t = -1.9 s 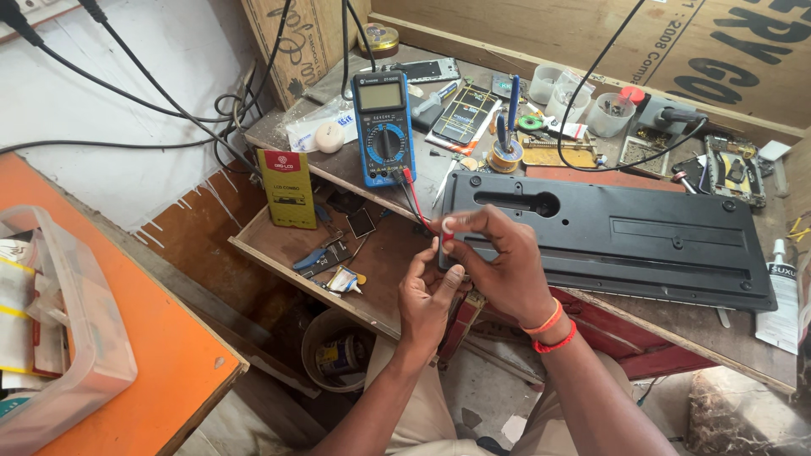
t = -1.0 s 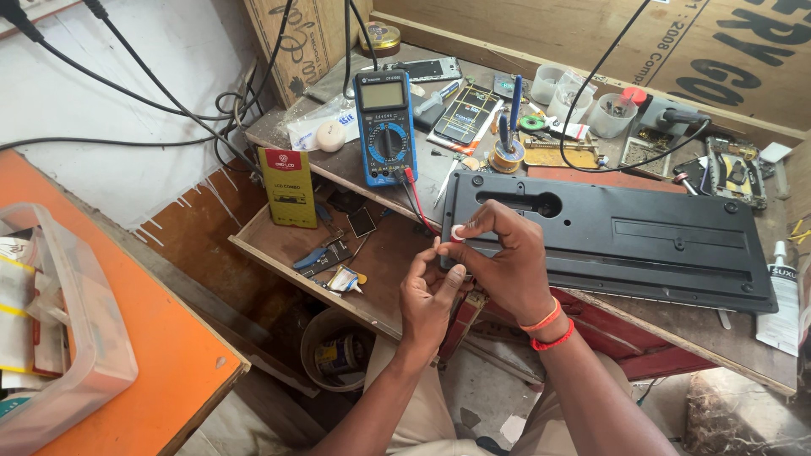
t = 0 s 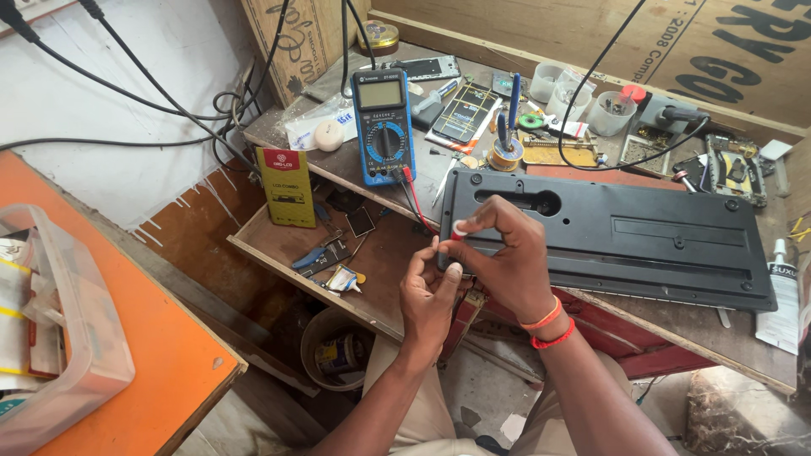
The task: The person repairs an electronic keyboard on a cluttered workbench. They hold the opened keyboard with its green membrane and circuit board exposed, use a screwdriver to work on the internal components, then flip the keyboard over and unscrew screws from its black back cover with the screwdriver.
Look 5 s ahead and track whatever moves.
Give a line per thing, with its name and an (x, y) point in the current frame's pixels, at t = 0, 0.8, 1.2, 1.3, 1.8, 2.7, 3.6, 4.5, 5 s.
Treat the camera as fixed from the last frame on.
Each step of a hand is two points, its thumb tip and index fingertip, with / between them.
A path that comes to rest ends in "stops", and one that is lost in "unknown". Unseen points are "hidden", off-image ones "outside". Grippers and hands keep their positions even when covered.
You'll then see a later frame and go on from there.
red and cream precision screwdriver: (456, 238) (446, 234) (456, 232) (452, 238) (449, 241) (454, 236) (460, 238) (626, 229) (619, 234)
left hand: (457, 267)/(444, 239) (456, 267)/(447, 243) (458, 267)/(445, 240) (458, 267)/(447, 239) (458, 268)/(451, 247) (459, 266)/(450, 246) (460, 267)/(447, 241) (411, 317)/(411, 311) (405, 314)/(406, 311)
right hand: (446, 244)/(465, 228) (442, 246)/(456, 229) (451, 243)/(471, 226) (451, 246)/(465, 230) (445, 242)/(457, 235) (446, 237)/(461, 227) (448, 240)/(472, 233) (650, 204)/(673, 207) (636, 209)/(663, 211)

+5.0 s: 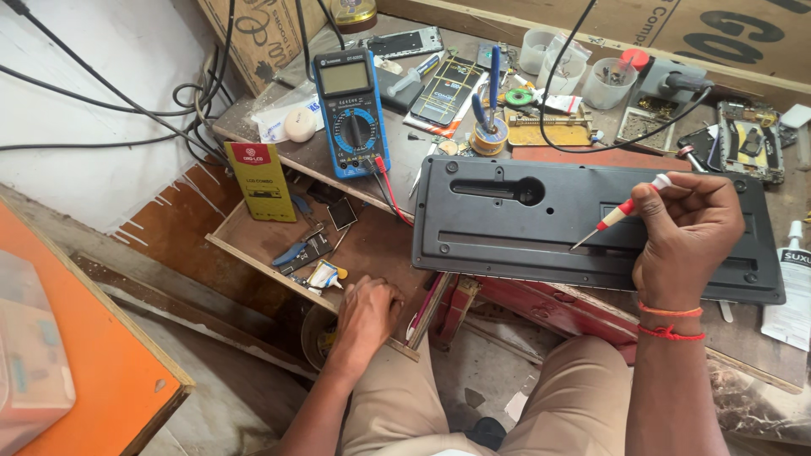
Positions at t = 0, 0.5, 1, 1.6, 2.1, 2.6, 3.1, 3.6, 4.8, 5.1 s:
red and cream precision screwdriver: (620, 213) (615, 219) (618, 228) (617, 248) (623, 256) (628, 250) (625, 232) (622, 229) (623, 226) (624, 222)
left hand: (399, 301)/(400, 298) (365, 239)/(365, 236) (444, 157)/(441, 154) (505, 187)/(503, 182) (537, 229)/(535, 224) (496, 187)/(494, 185) (396, 156)/(398, 153) (400, 172)/(409, 158) (461, 153)/(433, 146) (478, 177)/(443, 145)
right hand: (639, 185)/(669, 186) (637, 193)/(662, 196) (642, 208)/(673, 205) (642, 233)/(676, 234) (647, 241)/(683, 244) (656, 234)/(691, 238) (655, 214)/(686, 214) (648, 210)/(683, 207) stops

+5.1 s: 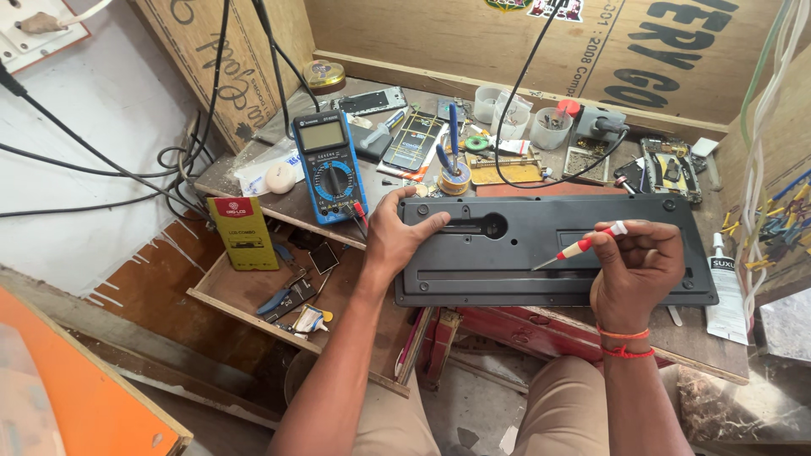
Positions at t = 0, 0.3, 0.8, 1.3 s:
red and cream precision screwdriver: (577, 248) (582, 233) (506, 196) (500, 197)
right hand: (598, 234)/(627, 231) (607, 223)/(639, 222) (524, 196)/(554, 194) (503, 198)/(525, 195)

